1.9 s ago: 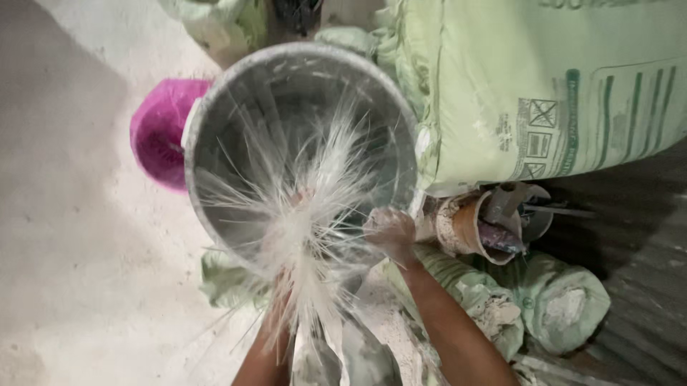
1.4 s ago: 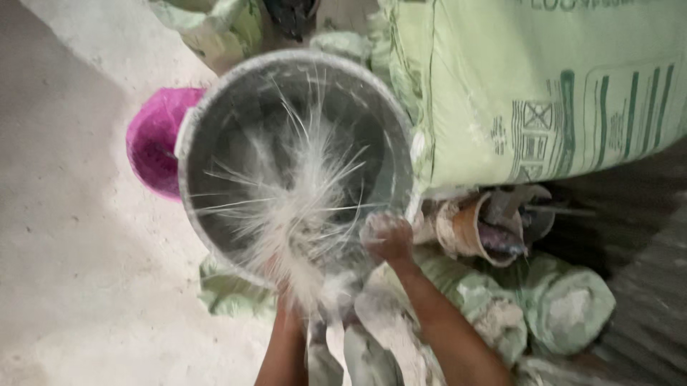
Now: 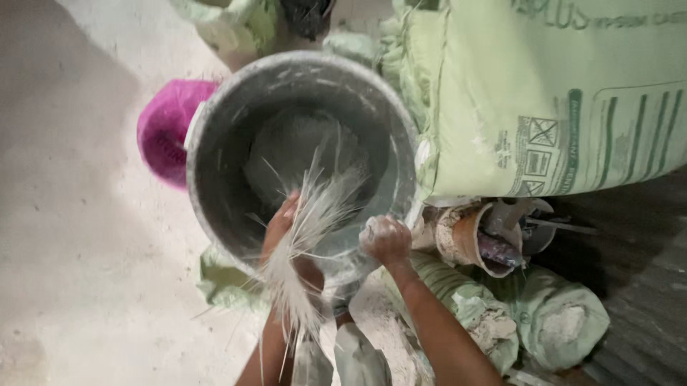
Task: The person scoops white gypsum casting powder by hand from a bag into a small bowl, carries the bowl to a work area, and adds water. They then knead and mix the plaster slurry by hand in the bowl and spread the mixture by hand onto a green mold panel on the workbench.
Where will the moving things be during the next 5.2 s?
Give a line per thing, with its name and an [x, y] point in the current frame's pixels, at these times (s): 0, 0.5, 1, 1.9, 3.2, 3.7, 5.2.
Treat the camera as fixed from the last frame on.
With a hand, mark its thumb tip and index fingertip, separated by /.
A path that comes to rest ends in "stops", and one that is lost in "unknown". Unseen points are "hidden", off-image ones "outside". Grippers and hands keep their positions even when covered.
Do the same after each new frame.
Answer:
bunch of white fiber strands: [301, 236] [314, 230] [311, 203] [313, 174] [305, 172] [307, 174] [311, 152]
left hand: [290, 207]/[296, 187] [315, 205]/[310, 180] [308, 204]/[296, 175] [291, 147]/[267, 139] [298, 208]/[283, 190] [283, 214]/[274, 197] [319, 179]/[297, 140]
right hand: [366, 228]/[371, 228] [367, 233]/[371, 229] [367, 231]/[369, 231] [371, 245]/[369, 238] [360, 233]/[362, 229] [358, 230]/[365, 225] [386, 222]/[382, 217]

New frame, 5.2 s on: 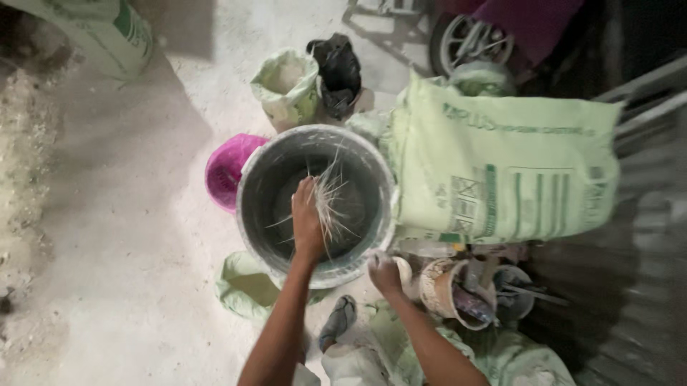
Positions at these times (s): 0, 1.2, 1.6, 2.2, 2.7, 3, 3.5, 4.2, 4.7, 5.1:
left hand: [323, 208]/[314, 182] outside outside outside outside outside outside outside outside outside
right hand: [368, 252]/[366, 250] outside outside outside outside outside outside outside outside outside

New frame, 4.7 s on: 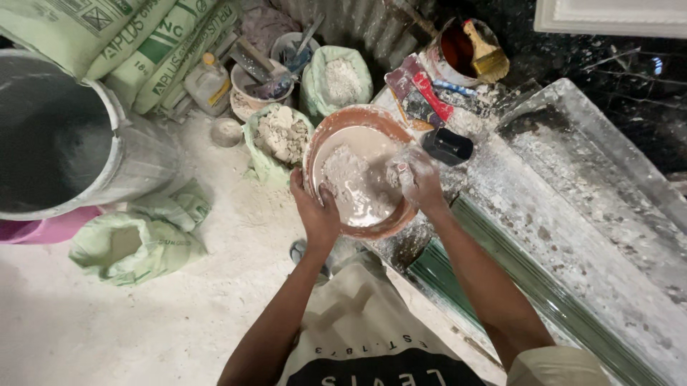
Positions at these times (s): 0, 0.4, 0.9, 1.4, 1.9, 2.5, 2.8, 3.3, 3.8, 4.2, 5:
left hand: [322, 189]/[296, 170] [325, 190]/[298, 171] [315, 170]/[286, 157] [314, 163]/[291, 152] [314, 159]/[291, 148] [312, 162]/[290, 151] [311, 164]/[291, 151] [313, 160]/[291, 148] [310, 160]/[290, 148] [309, 157]/[289, 147] [287, 151]/[264, 144]
right hand: [401, 164]/[394, 160] [399, 172]/[397, 167] [392, 170]/[393, 158] [373, 151]/[372, 147] [354, 150]/[357, 151] [357, 189]/[367, 195] [368, 195]/[367, 193] [351, 165]/[350, 160] [350, 156]/[350, 155] [332, 155]/[340, 157] [350, 172]/[353, 168]

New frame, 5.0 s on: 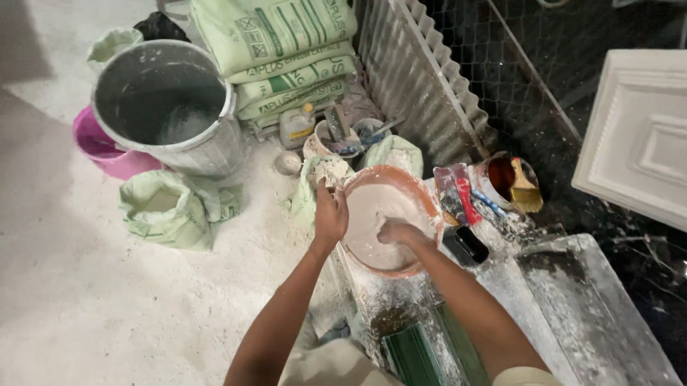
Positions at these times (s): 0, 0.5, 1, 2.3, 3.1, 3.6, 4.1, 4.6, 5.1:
right hand: [377, 238]/[381, 237] [388, 240]/[390, 239] [372, 236]/[376, 234] [381, 232]/[383, 228] [373, 219]/[371, 218] [361, 240]/[364, 240] [384, 234]/[383, 239] [368, 234]/[367, 236] [357, 234]/[357, 234]

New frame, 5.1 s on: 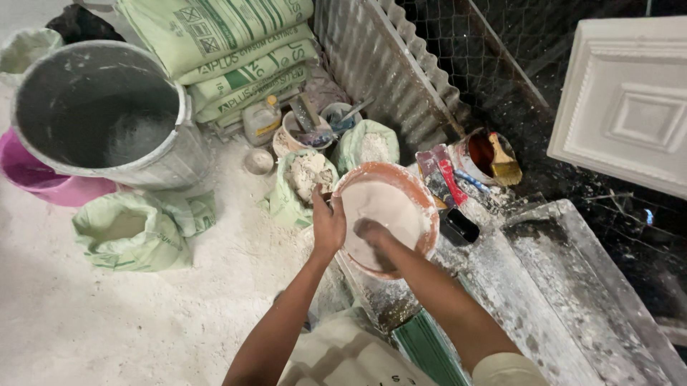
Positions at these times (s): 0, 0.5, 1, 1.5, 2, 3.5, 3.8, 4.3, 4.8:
right hand: [349, 231]/[348, 230] [358, 212]/[357, 211] [354, 224]/[354, 220] [372, 228]/[371, 227] [363, 217]/[361, 218] [357, 225]/[356, 227] [348, 223]/[348, 225] [349, 220]/[349, 222] [348, 231]/[349, 228]

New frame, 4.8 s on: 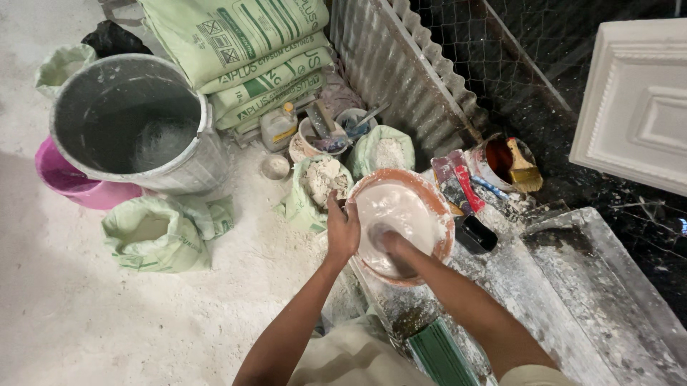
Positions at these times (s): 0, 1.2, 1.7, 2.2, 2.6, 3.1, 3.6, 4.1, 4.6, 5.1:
right hand: [366, 238]/[366, 235] [392, 252]/[394, 240] [377, 237]/[378, 226] [366, 244]/[369, 236] [381, 226]/[384, 222] [370, 241]/[373, 237] [359, 227]/[361, 228] [372, 237]/[375, 229] [379, 248]/[383, 241] [374, 223]/[373, 222]

